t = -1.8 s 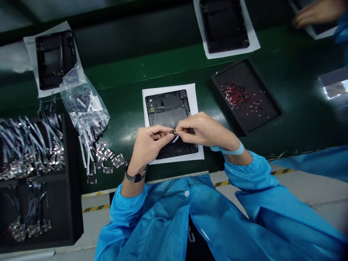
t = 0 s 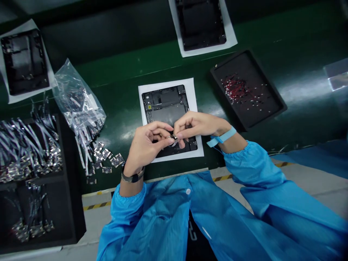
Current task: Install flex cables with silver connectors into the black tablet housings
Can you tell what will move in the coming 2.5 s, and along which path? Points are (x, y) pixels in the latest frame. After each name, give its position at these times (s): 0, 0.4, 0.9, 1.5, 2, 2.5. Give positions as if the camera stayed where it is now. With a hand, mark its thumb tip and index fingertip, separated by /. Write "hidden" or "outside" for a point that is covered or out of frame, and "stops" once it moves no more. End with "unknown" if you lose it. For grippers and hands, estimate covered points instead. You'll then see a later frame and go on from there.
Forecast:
flex cable with silver connector: (174, 141) (162, 130) (164, 118) (181, 125) (179, 121) (174, 120)
left hand: (178, 140)/(173, 130) (157, 133)/(154, 124) (164, 136)/(155, 133) (180, 141)/(175, 137) (183, 141)/(178, 138) (183, 141)/(178, 139)
right hand: (176, 139)/(179, 143) (190, 121)/(190, 125) (187, 133)/(183, 135) (185, 142)/(185, 144) (185, 139)/(186, 142) (186, 139)/(187, 142)

